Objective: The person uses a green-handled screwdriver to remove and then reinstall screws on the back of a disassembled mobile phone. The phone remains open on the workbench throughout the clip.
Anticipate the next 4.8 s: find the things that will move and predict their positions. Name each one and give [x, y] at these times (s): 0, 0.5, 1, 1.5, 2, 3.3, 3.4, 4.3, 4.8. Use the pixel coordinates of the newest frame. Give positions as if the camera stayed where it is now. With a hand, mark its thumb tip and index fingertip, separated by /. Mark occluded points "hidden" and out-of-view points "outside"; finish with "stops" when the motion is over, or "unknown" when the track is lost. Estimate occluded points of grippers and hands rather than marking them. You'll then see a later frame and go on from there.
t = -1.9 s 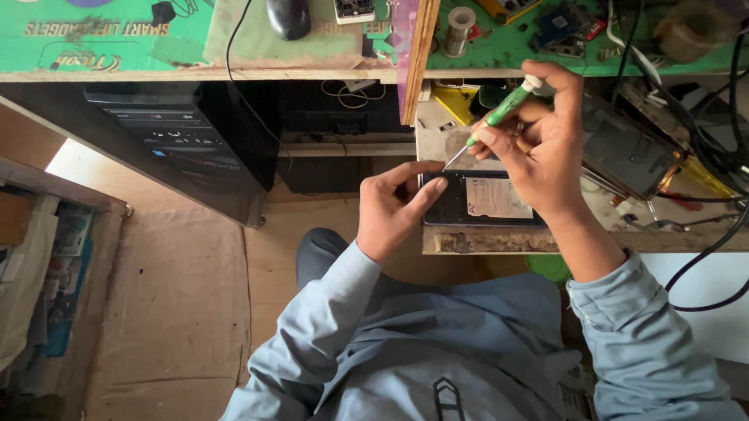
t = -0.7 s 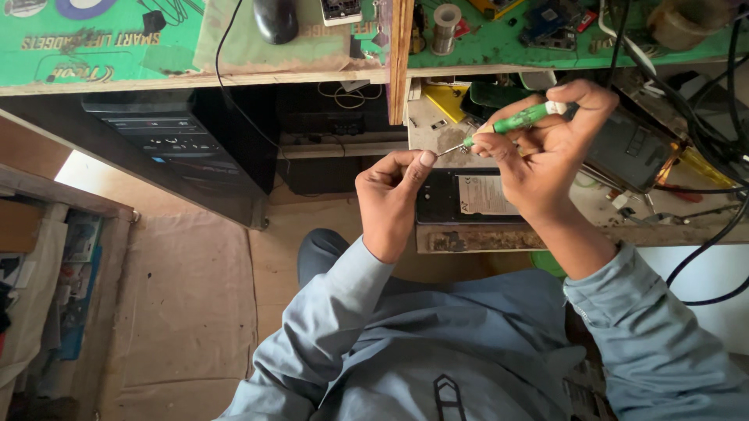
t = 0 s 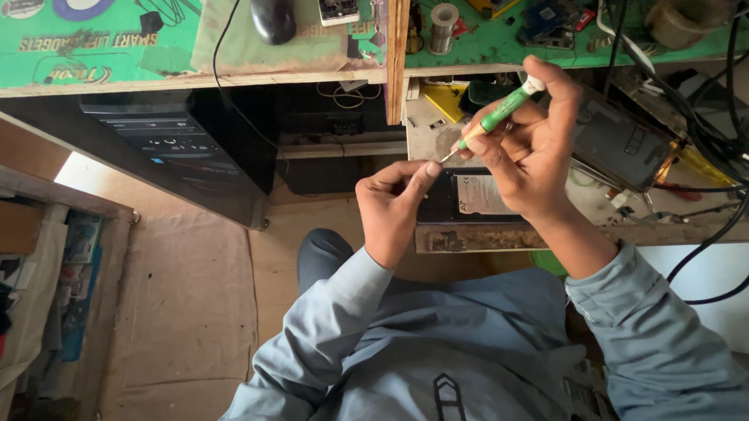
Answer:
green-handled screwdriver: [499, 115] [464, 149] [450, 157] [438, 164] [434, 165] [427, 170] [428, 169] [426, 166] [431, 173]
left hand: [434, 168]/[435, 169] [432, 244]/[409, 161] [431, 234]/[419, 167] stops
right hand: [474, 138]/[529, 72] [452, 169]/[485, 100] [439, 177]/[464, 122] [431, 184]/[448, 137] [425, 187]/[438, 138] [419, 194]/[431, 145] [419, 194]/[433, 145] stops

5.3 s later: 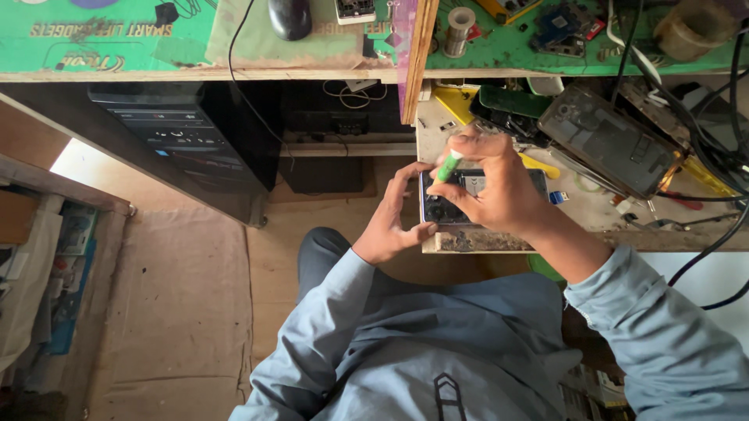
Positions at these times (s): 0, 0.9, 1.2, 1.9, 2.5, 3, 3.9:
green-handled screwdriver: [447, 168] [443, 172] [441, 172] [442, 168] [531, 117] [511, 118] [509, 119]
right hand: [431, 192]/[454, 145] [432, 193]/[452, 150] [434, 194]/[453, 149] [435, 191]/[451, 143] [515, 127]/[566, 96] [505, 124]/[536, 95] [502, 129]/[538, 96]

